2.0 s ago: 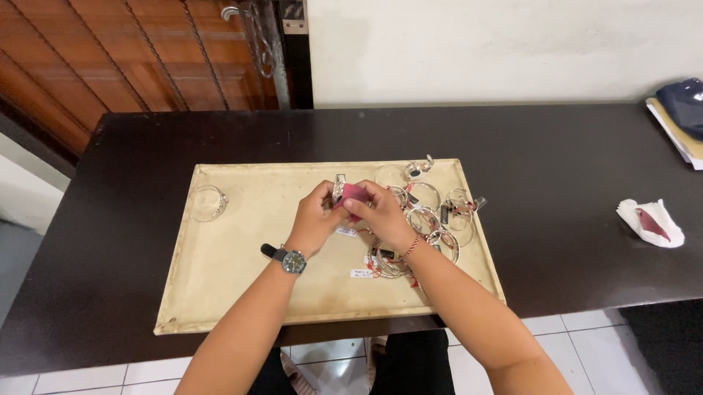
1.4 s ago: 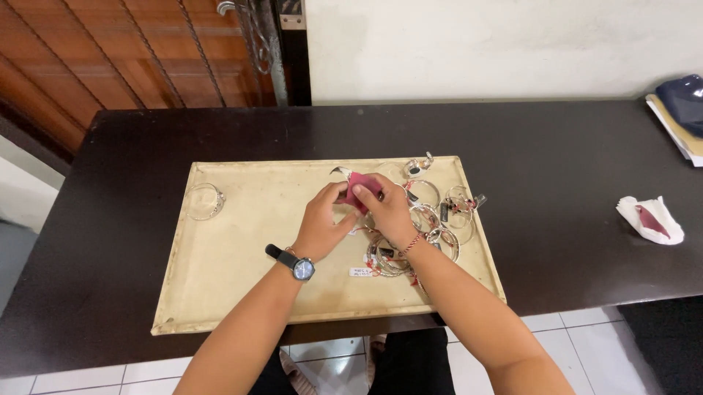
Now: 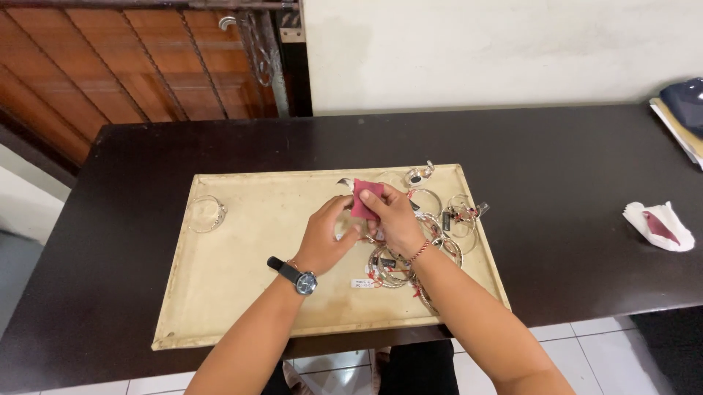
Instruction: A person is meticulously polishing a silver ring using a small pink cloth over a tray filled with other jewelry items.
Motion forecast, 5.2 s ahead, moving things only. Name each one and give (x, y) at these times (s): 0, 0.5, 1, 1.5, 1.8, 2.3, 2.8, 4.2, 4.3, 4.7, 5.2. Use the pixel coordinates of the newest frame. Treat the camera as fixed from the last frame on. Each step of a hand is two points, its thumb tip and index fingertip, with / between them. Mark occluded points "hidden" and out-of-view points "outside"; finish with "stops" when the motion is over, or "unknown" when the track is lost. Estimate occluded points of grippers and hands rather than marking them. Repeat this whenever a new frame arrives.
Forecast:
silver cuff with dark stone: (348, 187) (343, 195) (344, 197) (345, 196) (347, 195) (348, 195) (343, 210) (345, 195) (348, 196) stops
left hand: (358, 226)/(359, 200) (336, 200)/(350, 191) (333, 199)/(346, 195) (343, 207)/(348, 194) (350, 206)/(351, 195) (351, 206)/(349, 197) (353, 212)/(355, 208) (350, 209)/(347, 206) (355, 211)/(350, 210) (342, 202)/(348, 199) (348, 207)/(352, 208)
right hand: (361, 195)/(364, 197) (353, 203)/(358, 203) (349, 205)/(356, 205) (349, 203)/(352, 203) (358, 193)/(362, 204) (368, 205)/(358, 197) (354, 203)/(358, 203) (352, 203)/(357, 205) (358, 197)/(362, 206) stops

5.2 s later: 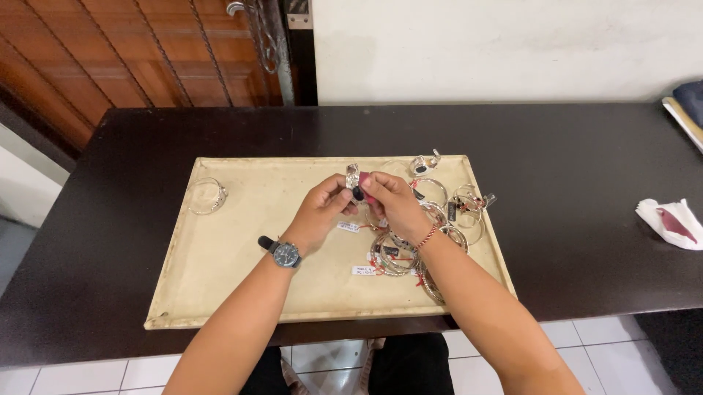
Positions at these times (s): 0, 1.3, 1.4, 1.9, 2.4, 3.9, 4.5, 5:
left hand: (351, 190)/(355, 191) (343, 173)/(334, 155) (343, 175)/(349, 163) (347, 180)/(349, 163) (345, 176)/(348, 165) (342, 177)/(344, 165) (348, 178)/(347, 163) (349, 182)/(347, 166)
right hand: (363, 180)/(368, 195) (356, 189)/(364, 191) (360, 186)/(366, 190) (355, 194)/(361, 190) (360, 189)/(358, 182) (354, 199)/(361, 192) stops

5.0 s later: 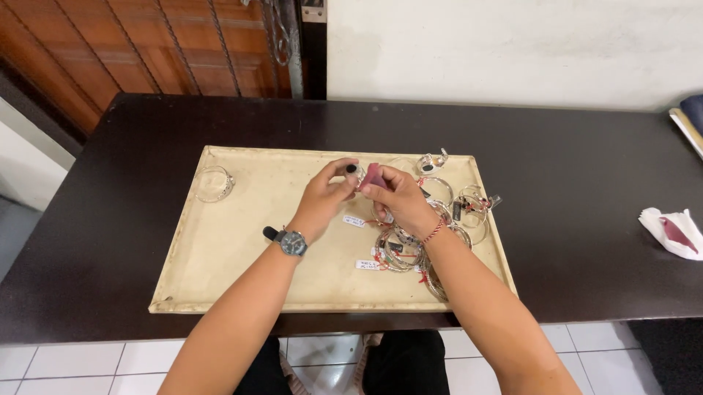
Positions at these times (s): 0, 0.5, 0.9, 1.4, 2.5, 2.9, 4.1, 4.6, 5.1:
small pink polishing cloth: (373, 178) (374, 174) (375, 185) (362, 187) (354, 183) (354, 187) (370, 177) (360, 177) (359, 191)
silver cuff with dark stone: (355, 172) (349, 167) (355, 175) (352, 173) (350, 168) (350, 170) (369, 161) (358, 161) (348, 180)
left hand: (357, 176)/(356, 160) (344, 165)/(345, 148) (362, 178)/(354, 156) (362, 179)/(355, 156) (341, 167)/(346, 156) (346, 166)/(347, 157) (338, 164)/(329, 150) (342, 161)/(351, 151) (343, 177)/(344, 169)
right hand: (361, 191)/(369, 189) (361, 185)/(390, 177) (376, 174)/(373, 193) (363, 182)/(367, 190) (363, 183)/(366, 189) (362, 186)/(366, 190) (373, 176)/(373, 174) (365, 177)/(366, 179) (358, 198)/(364, 190)

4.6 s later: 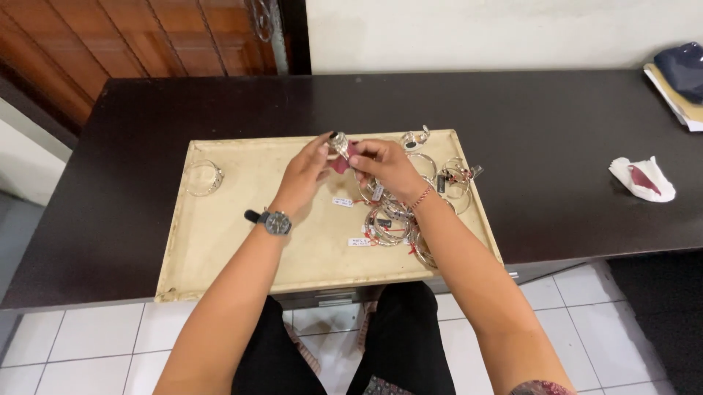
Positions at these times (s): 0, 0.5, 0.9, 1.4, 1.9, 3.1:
small pink polishing cloth: (343, 159) (344, 173) (342, 158) (349, 173) stops
silver cuff with dark stone: (339, 144) (333, 163) (329, 161) (334, 168) stops
left hand: (324, 145)/(332, 135) (327, 161)/(328, 153) (329, 160)/(326, 147) (347, 178)/(337, 151) (335, 163)/(330, 147) (343, 176)/(337, 154)
right hand: (348, 159)/(349, 161) (343, 180)/(348, 172) (342, 183)/(343, 161) (348, 175)/(350, 176) (344, 181)/(347, 179) (345, 171)/(356, 180)

